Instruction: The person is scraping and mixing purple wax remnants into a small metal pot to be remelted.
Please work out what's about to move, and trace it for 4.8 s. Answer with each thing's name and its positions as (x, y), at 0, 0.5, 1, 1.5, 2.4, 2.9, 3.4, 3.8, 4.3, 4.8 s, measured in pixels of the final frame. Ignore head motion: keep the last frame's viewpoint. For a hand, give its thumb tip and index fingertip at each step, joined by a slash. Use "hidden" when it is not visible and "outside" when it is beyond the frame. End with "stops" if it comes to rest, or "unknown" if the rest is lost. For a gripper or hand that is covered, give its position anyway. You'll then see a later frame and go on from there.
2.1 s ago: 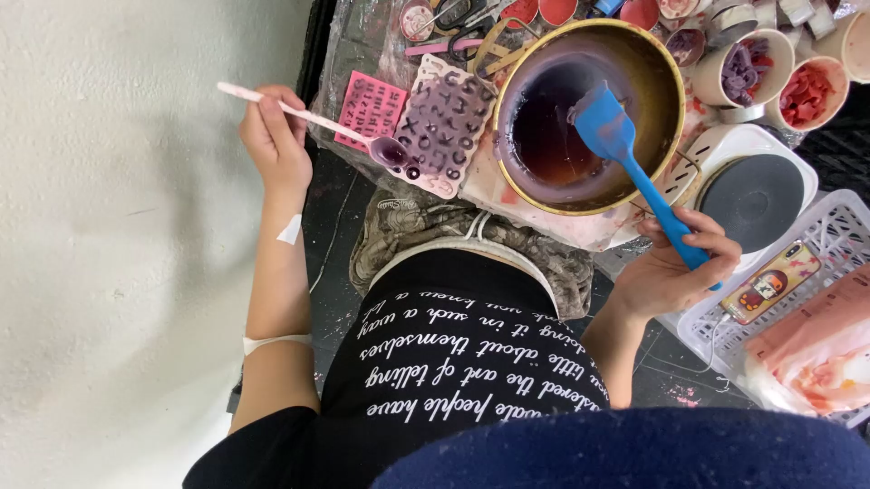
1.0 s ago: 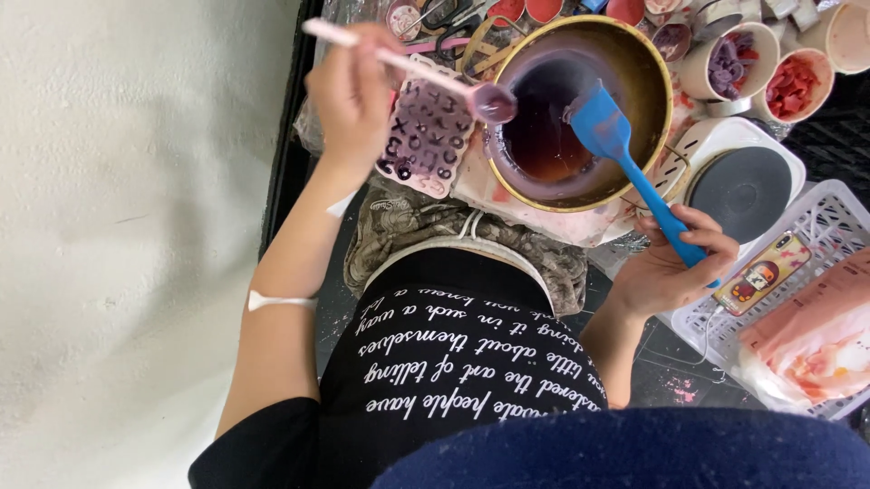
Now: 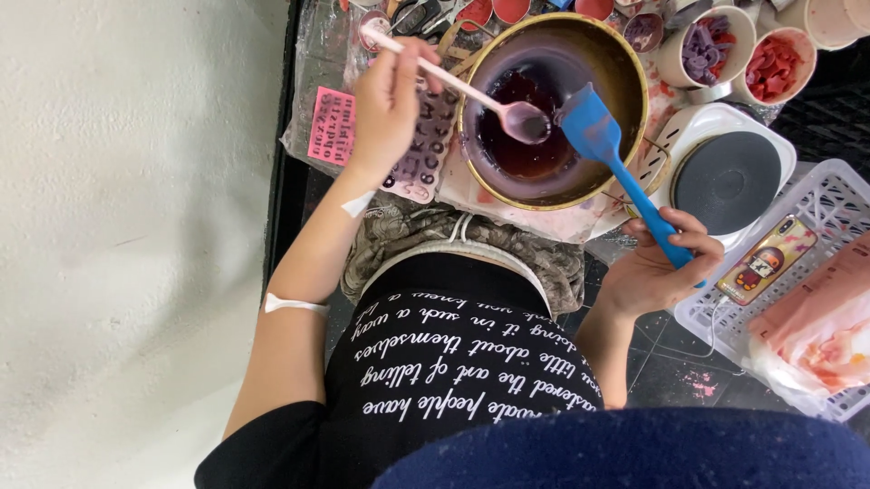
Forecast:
long pale pink spoon: (462, 86) (322, 118) (335, 153) (346, 165) (353, 144) (478, 113) (421, 110) (318, 121) (339, 152) (343, 162)
left hand: (416, 51)/(438, 62) (272, 95)/(299, 103) (303, 136)/(319, 139) (319, 159)/(333, 155) (311, 141)/(340, 135) (454, 102)/(454, 104) (374, 84)/(402, 95) (264, 106)/(295, 112) (302, 139)/(323, 141) (314, 151)/(333, 153)

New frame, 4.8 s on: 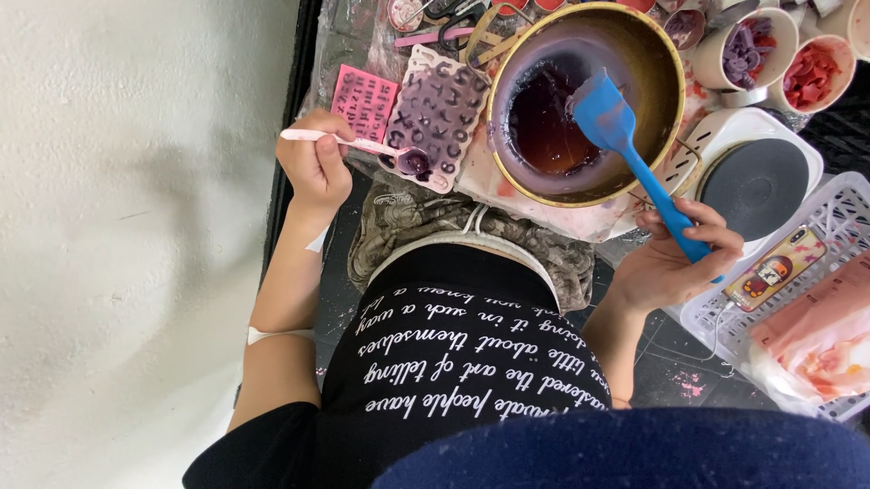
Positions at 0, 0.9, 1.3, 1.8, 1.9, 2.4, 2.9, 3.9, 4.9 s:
long pale pink spoon: (359, 143) (301, 114) (301, 116) (301, 116) (301, 116) (302, 109) (500, 78) (495, 91) (486, 99)
blue silicone spatula: (643, 173) (491, 213) (480, 217) (511, 223) (519, 221) (589, 197) (674, 213) (668, 208) (645, 216)
left hand: (330, 129)/(348, 133) (242, 104)/(276, 104) (246, 104)/(277, 103) (246, 104)/(279, 105) (245, 104)/(278, 104) (245, 96)/(280, 97) (486, 47)/(485, 45) (470, 53)/(477, 65) (458, 66)/(467, 76)
right hand: (739, 258)/(698, 233) (535, 245)/(528, 239) (508, 254)/(514, 248) (549, 257)/(546, 254) (569, 255)/(555, 250) (685, 249)/(653, 234) (767, 276)/(723, 247) (764, 268)/(712, 239) (743, 264)/(690, 234)

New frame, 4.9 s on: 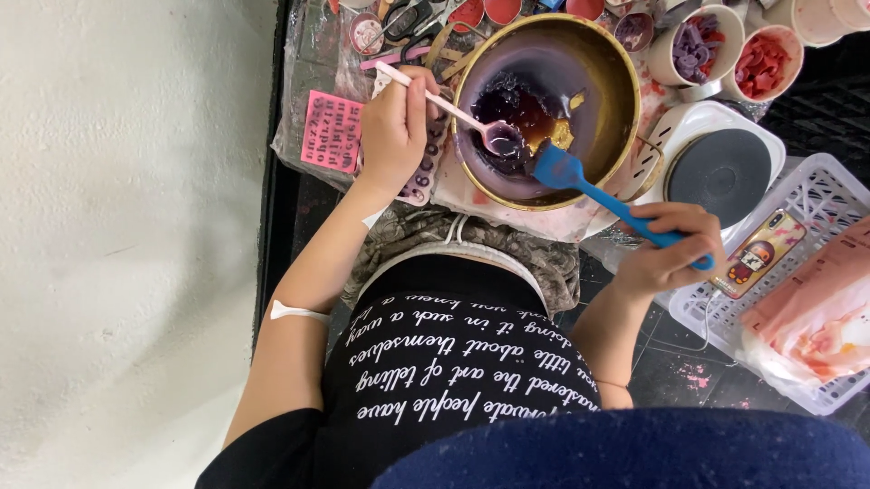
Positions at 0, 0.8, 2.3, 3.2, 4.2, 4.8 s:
long pale pink spoon: (453, 109) (318, 133) (350, 156) (342, 153) (460, 84) (400, 90)
blue silicone spatula: (616, 206) (629, 207) (627, 203) (627, 204) (598, 180) (635, 191)
left hand: (422, 80)/(432, 88) (261, 111)/(292, 120) (310, 137)/(332, 143) (298, 135)/(321, 140) (434, 60)/(439, 60) (350, 62)/(379, 70)
right hand: (711, 244)/(661, 220) (723, 251)/(684, 228) (733, 258)/(688, 228) (734, 258)/(686, 227) (667, 210)/(655, 208) (724, 229)/(703, 219)

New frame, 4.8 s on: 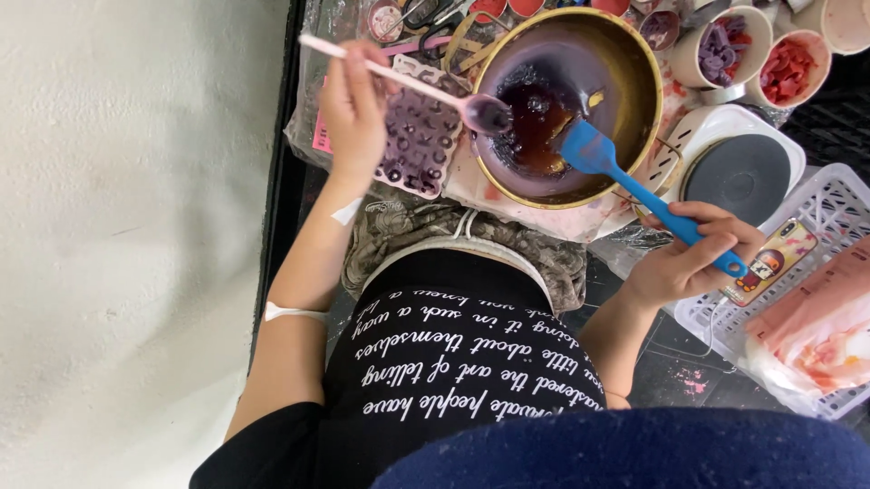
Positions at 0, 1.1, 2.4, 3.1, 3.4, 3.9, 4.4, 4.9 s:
long pale pink spoon: (411, 83) (354, 148) (448, 81) (492, 70) stops
blue silicone spatula: (646, 197) (639, 195) (646, 196) (645, 192) (614, 188) (528, 196) (520, 146) (449, 94)
left hand: (363, 53)/(391, 62) (313, 132)/(333, 135) (405, 53)/(428, 60) (366, 168)/(372, 185) (382, 175)/(402, 187) (379, 181)/(393, 171) (383, 182)/(403, 174) (388, 181)/(407, 170)
right hand: (734, 239)/(713, 228) (729, 234)/(708, 217) (736, 243)/(713, 229) (739, 246)/(715, 228) (713, 226)/(686, 217) (611, 204)/(595, 202) (559, 136)/(574, 127) (459, 12)/(454, 29)

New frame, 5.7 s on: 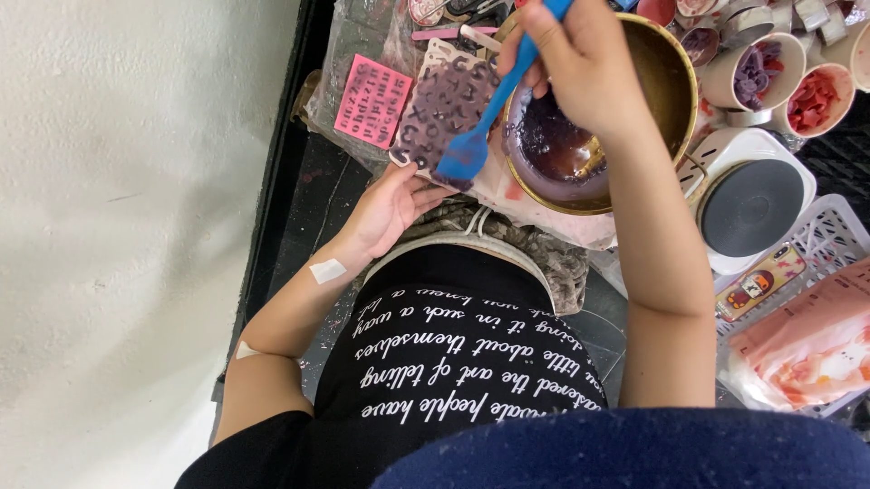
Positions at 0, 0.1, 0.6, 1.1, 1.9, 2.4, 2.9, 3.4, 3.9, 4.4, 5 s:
blue silicone spatula: (504, 87) (501, 88) (521, 55) (508, 82) (512, 226) (524, 205) (543, 228) (489, 206) (474, 190) (503, 209) (525, 194)
left hand: (410, 163)/(432, 156) (410, 161)/(434, 154) (408, 163)/(432, 158) (407, 163)/(426, 154) (404, 155)/(438, 161) (405, 155)/(432, 157) (403, 154)/(434, 157) (375, 139)/(427, 143) (376, 141)/(426, 145) (364, 137)/(425, 139) (364, 138)/(426, 141)
right hand: outside/(518, 26) (524, 13)/(516, 25) outside/(545, 20) (529, 17)/(528, 22) (554, 305)/(538, 266) (586, 289)/(558, 245) (618, 301)/(578, 264) (531, 280)/(513, 250) (533, 254)/(507, 228) (569, 274)/(537, 246) (597, 232)/(557, 213)

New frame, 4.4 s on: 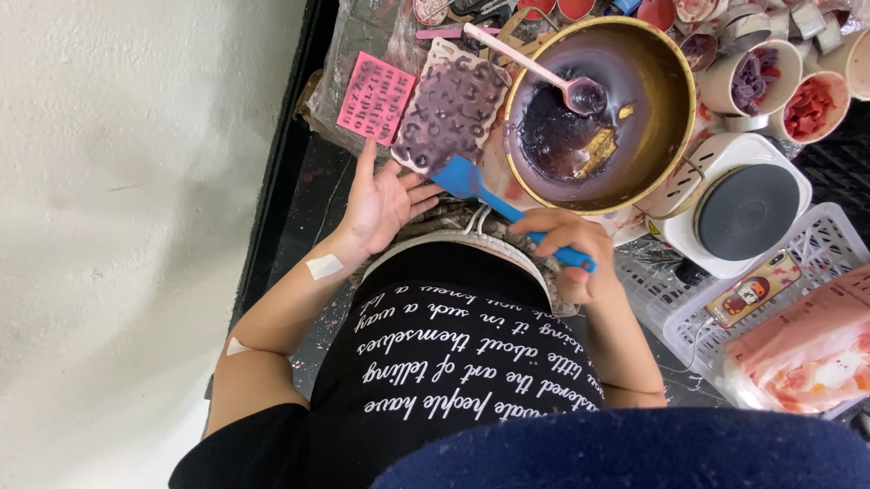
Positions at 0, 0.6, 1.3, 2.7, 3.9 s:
long pale pink spoon: (534, 67) (534, 67) (534, 67) (534, 67) (508, 96)
blue silicone spatula: (507, 211) (530, 196) (509, 49) (624, 208) (671, 217)
left hand: (367, 138)/(428, 141) (368, 139)/(429, 143) (387, 151)/(431, 160) (425, 126)/(410, 135) (489, 46)/(489, 65)
right hand: (573, 277)/(540, 249) (601, 234)/(561, 216) outside (708, 287)/(691, 249) (735, 247)/(724, 238)

